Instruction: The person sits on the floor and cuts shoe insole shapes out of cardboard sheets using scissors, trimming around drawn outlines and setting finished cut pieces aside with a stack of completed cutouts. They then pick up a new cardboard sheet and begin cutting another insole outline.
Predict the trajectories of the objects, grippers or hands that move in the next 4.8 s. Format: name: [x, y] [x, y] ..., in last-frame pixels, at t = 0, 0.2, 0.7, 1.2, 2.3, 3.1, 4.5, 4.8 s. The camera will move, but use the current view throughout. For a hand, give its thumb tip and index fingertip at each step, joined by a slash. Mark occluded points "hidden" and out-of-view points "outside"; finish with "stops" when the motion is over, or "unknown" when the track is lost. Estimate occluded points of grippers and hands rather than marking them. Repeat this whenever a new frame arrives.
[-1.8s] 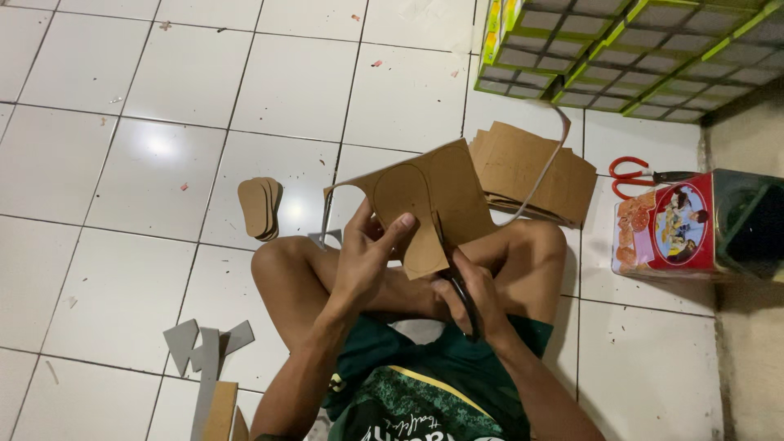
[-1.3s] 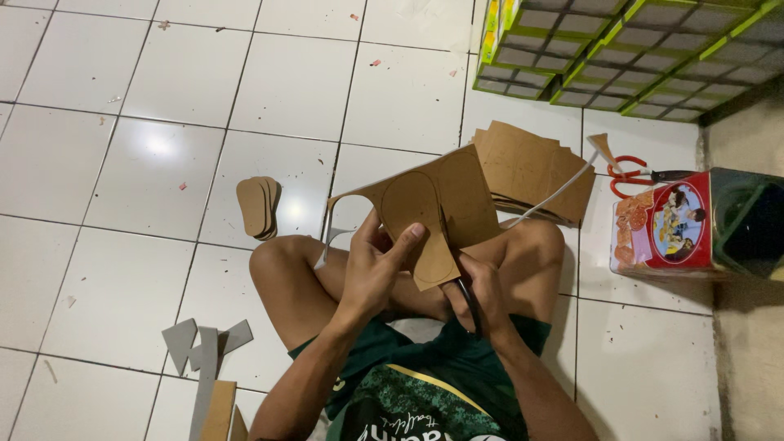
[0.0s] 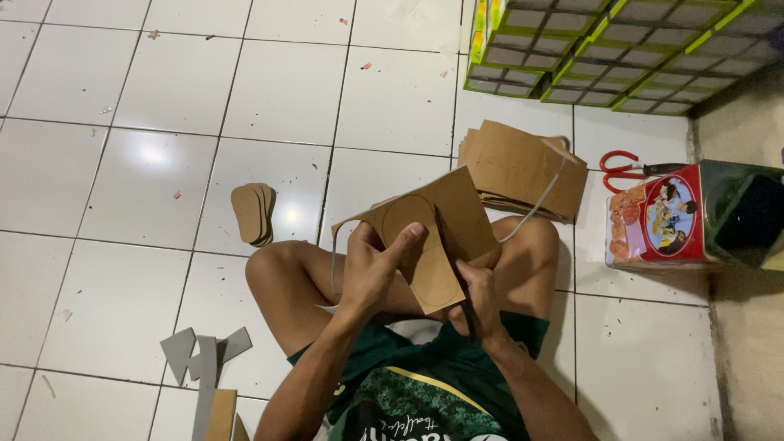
black scissors: [462, 284] [460, 280] [457, 277] [455, 270] [454, 263] [454, 262] [446, 244] [446, 243]
cardboard insole cutout: [423, 249] [422, 249] [425, 265] [427, 274] [418, 280] [401, 274] [386, 249] [383, 248]
cardboard sheet with thin trailing edges: [464, 217] [465, 216] [466, 224] [468, 228] [474, 235] [469, 244] [462, 234] [463, 237]
left hand: [419, 228]/[404, 234] [411, 216]/[414, 212] [419, 229]/[415, 214] [421, 239]/[418, 226] [429, 247]/[413, 197] [414, 250]/[408, 198] [406, 239]/[378, 205] [405, 238]/[381, 201]
right hand: [450, 308]/[448, 281] [443, 303]/[449, 275] [444, 275]/[441, 268] [446, 274]/[445, 268] [445, 279]/[448, 276] [446, 278]/[444, 274] [430, 254]/[433, 260] [431, 257]/[431, 259]

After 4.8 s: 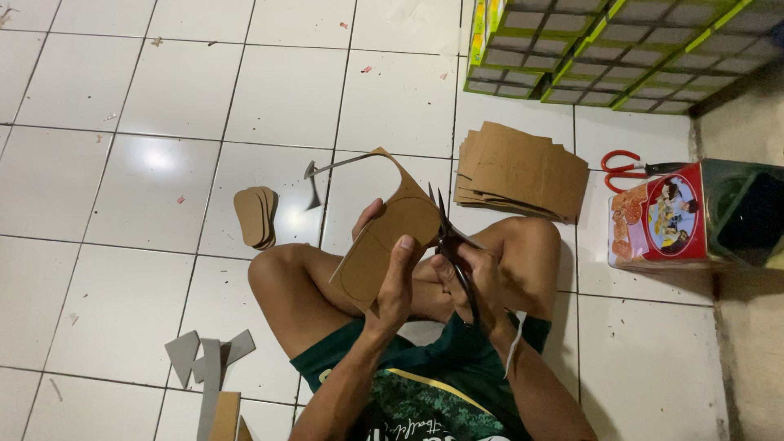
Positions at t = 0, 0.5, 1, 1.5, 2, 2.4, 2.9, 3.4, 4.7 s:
cardboard insole cutout: [383, 250] [382, 245] [382, 231] [376, 235] [377, 236] [376, 233] [377, 224] [379, 228] [383, 220]
cardboard sheet with thin trailing edges: [463, 239] [470, 242] [470, 243] [467, 237] [472, 242] [475, 246] [472, 251] stops
left hand: [405, 240]/[382, 204] [404, 236]/[386, 196] [407, 226]/[416, 230] [403, 229]/[413, 226] [405, 234]/[415, 231] [405, 231]/[415, 240] [401, 220]/[404, 239] [405, 234]/[386, 279] [408, 231]/[400, 238]

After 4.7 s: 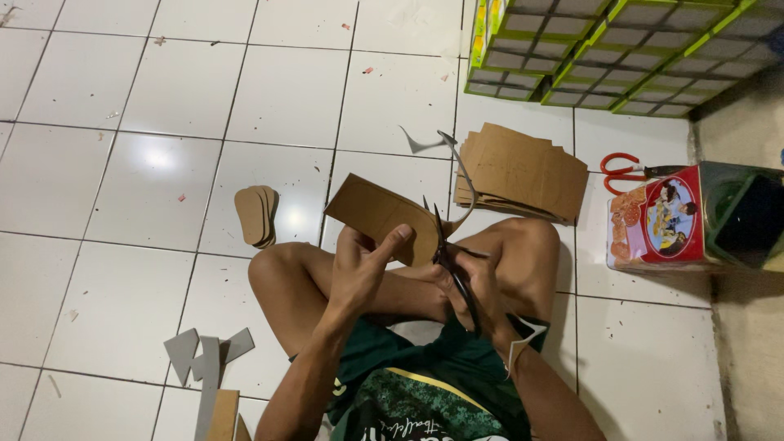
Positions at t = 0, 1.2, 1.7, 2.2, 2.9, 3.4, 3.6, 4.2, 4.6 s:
black scissors: [445, 256] [443, 257] [443, 257] [445, 259] [440, 266] [446, 264] [447, 264] [456, 281] [464, 283]
cardboard insole cutout: [383, 219] [386, 208] [392, 216] [393, 217] [393, 221] [401, 232] [402, 233] [409, 243] [424, 262]
cardboard sheet with thin trailing edges: [472, 254] [427, 271] [466, 251] [468, 250] [456, 241] [462, 261] [461, 263] [469, 270] [482, 276]
left hand: [407, 230]/[400, 237] [397, 214]/[389, 197] [401, 224]/[393, 202] [402, 224]/[397, 200] [394, 216]/[392, 194] [407, 232]/[403, 209] [408, 233]/[404, 209] [403, 216]/[401, 197] [417, 234]/[413, 212]
right hand: [432, 269]/[436, 273] [433, 277]/[434, 273] [428, 270]/[434, 275] [431, 276]/[438, 280] [428, 281]/[430, 274] [434, 280]/[434, 276] [445, 265]/[435, 279] [441, 284]/[440, 274] [450, 282]/[448, 273]

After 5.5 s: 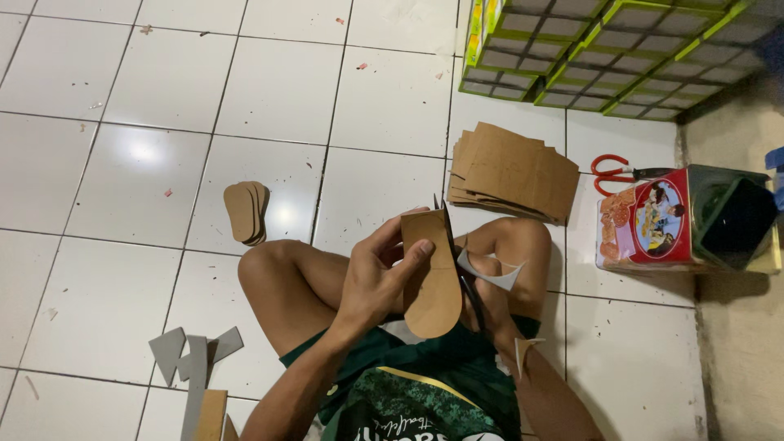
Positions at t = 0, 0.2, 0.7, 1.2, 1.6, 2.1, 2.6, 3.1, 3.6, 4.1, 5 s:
black scissors: [463, 272] [463, 267] [459, 264] [459, 266] [459, 271] [439, 246] [442, 247] [444, 249] [448, 254] [449, 260] [436, 250]
cardboard insole cutout: [430, 273] [433, 279] [423, 280] [418, 279] [401, 273] [383, 239] [382, 248] [379, 244] [379, 240] [376, 236] [373, 230]
cardboard sheet with thin trailing edges: [485, 274] [489, 264] [489, 263] [455, 308] [449, 303] [441, 305] [433, 300] [431, 298] [441, 298] [443, 298] [468, 250]
left hand: [430, 245]/[427, 211] [436, 251]/[426, 206] [432, 254]/[411, 211] [431, 251]/[411, 229] [412, 245]/[407, 224] [412, 224]/[394, 198] [415, 236]/[401, 205] [414, 236]/[403, 201] [413, 236]/[406, 204] [412, 236]/[409, 200] [405, 233]/[405, 224]
right hand: [443, 273]/[441, 270] [448, 270]/[443, 264] [452, 278]/[445, 264] [449, 280]/[447, 274] [447, 282]/[441, 275] [424, 252]/[424, 261] [427, 254]/[423, 253] [430, 258]/[425, 257] [433, 264]/[429, 260] [436, 268]/[436, 268] [425, 260]/[426, 269]

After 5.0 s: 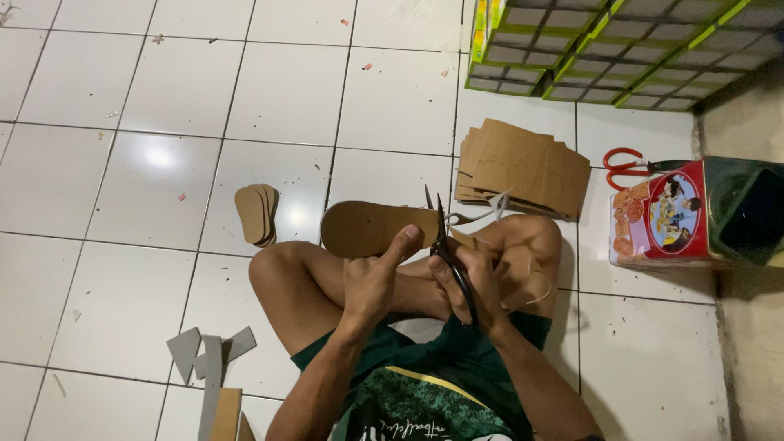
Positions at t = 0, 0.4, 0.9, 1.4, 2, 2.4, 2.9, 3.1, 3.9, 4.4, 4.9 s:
black scissors: [442, 249] [442, 250] [444, 254] [446, 258] [449, 262] [449, 265] [451, 267] [453, 269] [461, 258] [455, 269] [455, 272]
cardboard insole cutout: [379, 230] [376, 226] [375, 217] [375, 209] [377, 203] [378, 204] [378, 203] [378, 203] [367, 239] [372, 248] [367, 251]
cardboard sheet with thin trailing edges: [472, 249] [463, 250] [447, 298] [442, 301] [444, 302] [445, 302] [446, 303] [445, 296] stops
left hand: [411, 232]/[410, 224] [409, 233]/[405, 229] [410, 232]/[405, 228] [410, 228]/[402, 212] [411, 228]/[399, 214] [411, 232]/[396, 214] [409, 233]/[398, 216] [409, 234]/[400, 218] [392, 234]/[409, 220] [390, 243]/[406, 224] [389, 245]/[401, 226]
right hand: [431, 260]/[434, 268] [433, 268]/[428, 259] [433, 271]/[427, 266] [436, 275]/[432, 269] [437, 280]/[436, 276] [436, 283]/[439, 280] [438, 285]/[442, 285] [439, 285]/[442, 282] [436, 281]/[458, 248] [430, 299]/[457, 268] [436, 302]/[457, 274]

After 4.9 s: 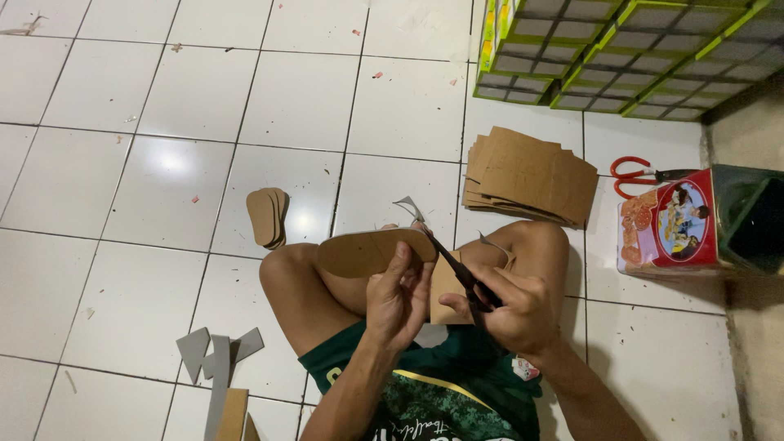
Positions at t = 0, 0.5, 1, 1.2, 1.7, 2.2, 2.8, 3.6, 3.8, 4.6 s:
black scissors: [463, 274] [475, 256] [470, 254] [481, 235] [446, 244] [426, 243] [406, 260] [374, 263] [391, 267] [437, 305]
cardboard insole cutout: [376, 252] [420, 300] [426, 288] [426, 298] [377, 255] [375, 239] [345, 237] [242, 219] [251, 216] [263, 205]
left hand: [398, 247]/[409, 229] [442, 289]/[435, 274] [415, 286]/[417, 263] [416, 292]/[419, 272] [382, 286]/[392, 276] [364, 259]/[365, 243] [339, 254]/[334, 244] [231, 215]/[232, 209] [254, 197]/[224, 192] [409, 233]/[397, 226]
right hand: [443, 304]/[465, 276] [443, 294]/[452, 264] [432, 283]/[451, 254] [449, 251]/[464, 236] [424, 278]/[428, 252] [401, 269]/[411, 249] [390, 282]/[395, 265] [350, 276]/[359, 266] [366, 277]/[375, 269] [411, 310]/[426, 288]

